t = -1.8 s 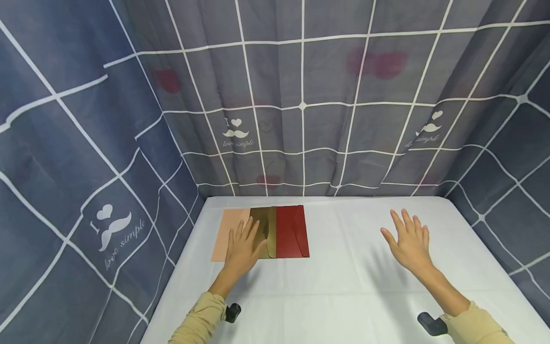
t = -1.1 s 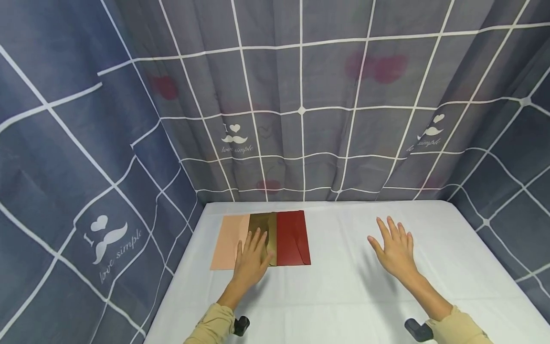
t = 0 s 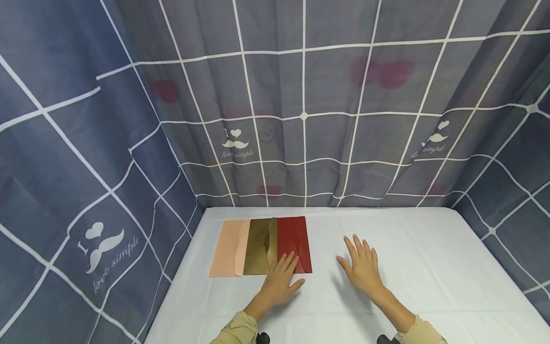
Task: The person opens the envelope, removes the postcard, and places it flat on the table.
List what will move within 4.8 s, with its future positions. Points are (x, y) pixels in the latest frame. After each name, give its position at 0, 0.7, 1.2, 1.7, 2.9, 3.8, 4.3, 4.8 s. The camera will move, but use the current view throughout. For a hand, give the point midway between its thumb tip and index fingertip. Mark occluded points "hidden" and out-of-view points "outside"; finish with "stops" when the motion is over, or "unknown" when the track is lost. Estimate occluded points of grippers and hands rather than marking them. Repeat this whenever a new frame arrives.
dark red envelope: (294, 245) (296, 245) (311, 257) (319, 266) (331, 284) (333, 290) stops
left hand: (299, 270) (305, 285) (321, 305) (328, 317) (342, 342) (315, 289) stops
right hand: (341, 250) (329, 263) (325, 269) (328, 272) (330, 277) (331, 284) stops

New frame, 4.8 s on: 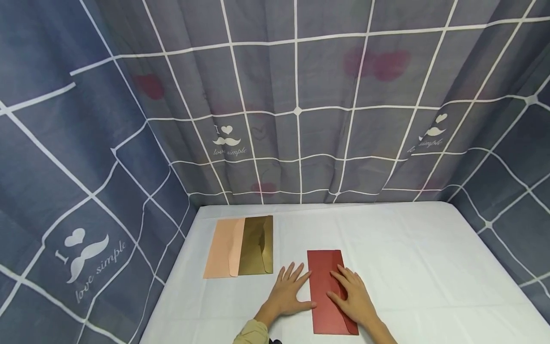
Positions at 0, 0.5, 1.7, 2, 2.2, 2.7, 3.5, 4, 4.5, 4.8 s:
right hand: (328, 286) (328, 287) (340, 281) (337, 283) (332, 286) (333, 288) (340, 284) (359, 279) (352, 284) (350, 286)

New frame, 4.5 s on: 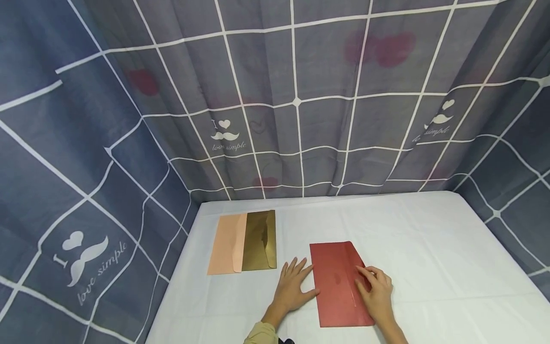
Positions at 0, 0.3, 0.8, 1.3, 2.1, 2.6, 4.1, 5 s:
right hand: (356, 278) (354, 280) (354, 280) (355, 276) (341, 276) (342, 276) (355, 279) (360, 283)

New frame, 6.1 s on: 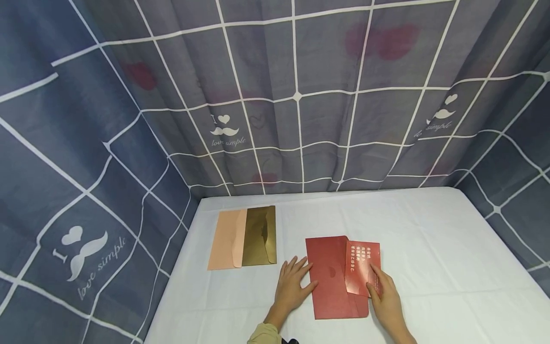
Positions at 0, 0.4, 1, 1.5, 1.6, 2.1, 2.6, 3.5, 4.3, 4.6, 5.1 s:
red postcard with printed text: (363, 269) (365, 268) (368, 269) (373, 268) (376, 268) (381, 268) (386, 269) (398, 271) (417, 274) (424, 276) (430, 278)
right hand: (370, 277) (374, 277) (379, 277) (384, 278) (387, 278) (392, 278) (397, 280) (410, 278) (434, 282) (447, 286) (460, 288)

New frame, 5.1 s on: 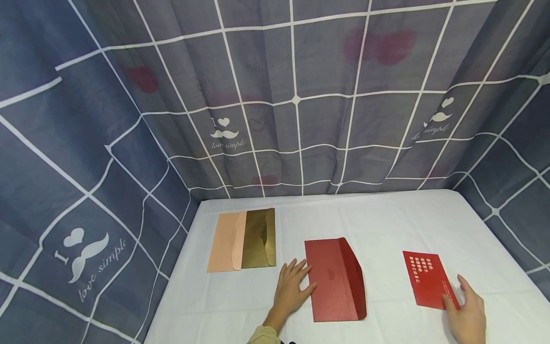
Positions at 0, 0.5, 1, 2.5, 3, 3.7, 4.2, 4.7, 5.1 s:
dark red envelope: (334, 279) (335, 279) (335, 279) (340, 274) (350, 274) (372, 281) (387, 279) (393, 278) (396, 279)
red postcard with printed text: (429, 280) (432, 280) (434, 280) (442, 281) stops
left hand: (313, 277) (311, 275) (313, 282) (317, 279) (328, 278) (350, 285) (364, 282) (371, 280) (373, 280)
right hand: (459, 290) (464, 291) (465, 293) (474, 297) (472, 301) (468, 304) stops

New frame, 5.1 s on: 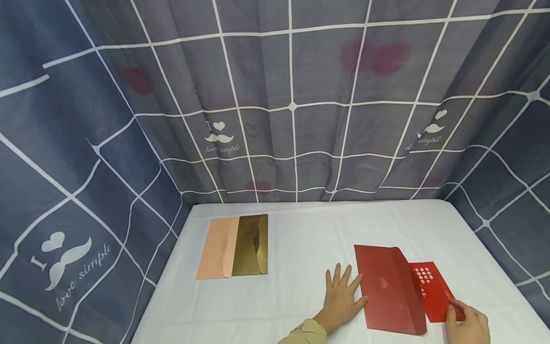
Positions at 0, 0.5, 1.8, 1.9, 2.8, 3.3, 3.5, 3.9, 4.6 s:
red postcard with printed text: (433, 291) hidden (444, 291) stops
gold envelope: (251, 245) (251, 245) (251, 245) (251, 245) (251, 245) (255, 248) (259, 250) (264, 254) (293, 269)

